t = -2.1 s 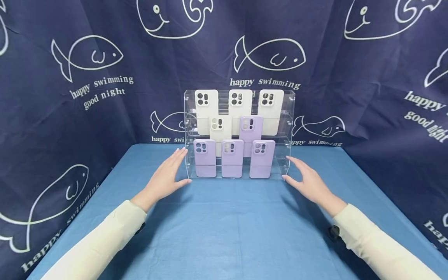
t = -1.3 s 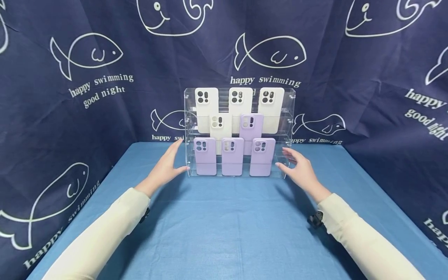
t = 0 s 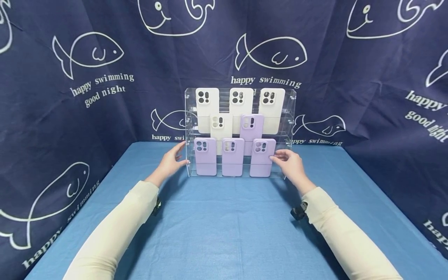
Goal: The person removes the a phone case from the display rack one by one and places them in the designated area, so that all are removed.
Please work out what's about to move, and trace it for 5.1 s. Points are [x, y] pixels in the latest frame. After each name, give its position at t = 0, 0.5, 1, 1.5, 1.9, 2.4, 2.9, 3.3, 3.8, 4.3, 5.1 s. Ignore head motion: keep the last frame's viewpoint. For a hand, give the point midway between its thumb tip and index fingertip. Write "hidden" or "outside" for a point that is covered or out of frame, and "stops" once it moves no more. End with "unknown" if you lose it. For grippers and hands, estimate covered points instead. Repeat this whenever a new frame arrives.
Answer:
purple phone case: [262, 157] [262, 157] [262, 157] [262, 157] [263, 154] [265, 146] [265, 138] [262, 133] [252, 135] [237, 143] [219, 159]
right hand: [278, 154] [277, 154] [277, 154] [276, 153] [277, 150] [280, 142] [281, 135] [278, 131] [267, 132] [254, 139] [234, 156]

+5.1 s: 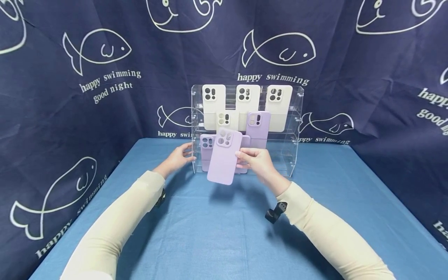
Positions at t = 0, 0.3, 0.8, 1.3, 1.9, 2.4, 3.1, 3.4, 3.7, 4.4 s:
purple phone case: [225, 156] [218, 165] [208, 179] [198, 188] [189, 190] [185, 192] stops
right hand: [240, 153] [234, 161] [222, 173] [211, 182] [202, 185] [198, 186] [200, 186] [201, 187] [200, 186] [201, 183]

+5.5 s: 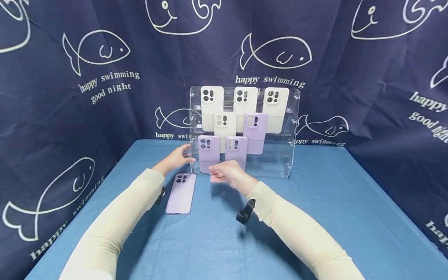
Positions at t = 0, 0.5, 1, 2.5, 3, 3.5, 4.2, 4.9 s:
purple phone case: [236, 154] [236, 154] [236, 154] [236, 154] [236, 155] [237, 155] [237, 151] [239, 140]
right hand: [213, 169] [226, 161] [236, 155] [252, 150] [250, 152] [250, 153] [251, 149] [253, 137]

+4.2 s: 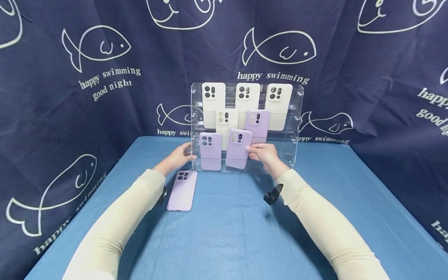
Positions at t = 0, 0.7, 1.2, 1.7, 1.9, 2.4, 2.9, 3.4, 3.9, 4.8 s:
purple phone case: [239, 149] [240, 137] [237, 143] [232, 151] [229, 155] [221, 169] [214, 183] [210, 188] [207, 190] [204, 191]
right hand: [253, 147] [255, 135] [252, 139] [246, 147] [244, 151] [235, 165] [227, 178] [224, 184] [220, 185] [218, 186]

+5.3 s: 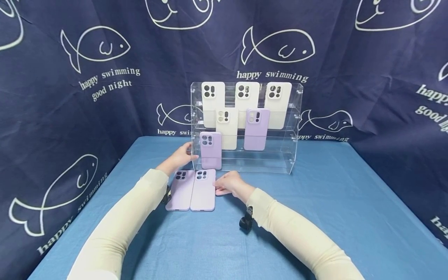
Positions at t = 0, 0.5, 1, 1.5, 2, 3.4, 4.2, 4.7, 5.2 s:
right hand: [217, 185] [217, 186] [217, 186] [217, 185] [219, 181] [227, 157] [227, 145] [227, 142] [225, 142]

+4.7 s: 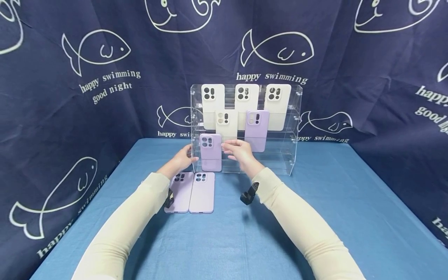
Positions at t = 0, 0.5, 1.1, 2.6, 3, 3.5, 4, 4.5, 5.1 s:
purple phone case: [211, 152] [211, 152] [210, 153] [212, 139] [216, 144] [217, 156] [221, 167] [229, 179] [229, 189]
right hand: [227, 143] [225, 144] [223, 147] [226, 134] [230, 136] [230, 145] [234, 157] [241, 169] [241, 179]

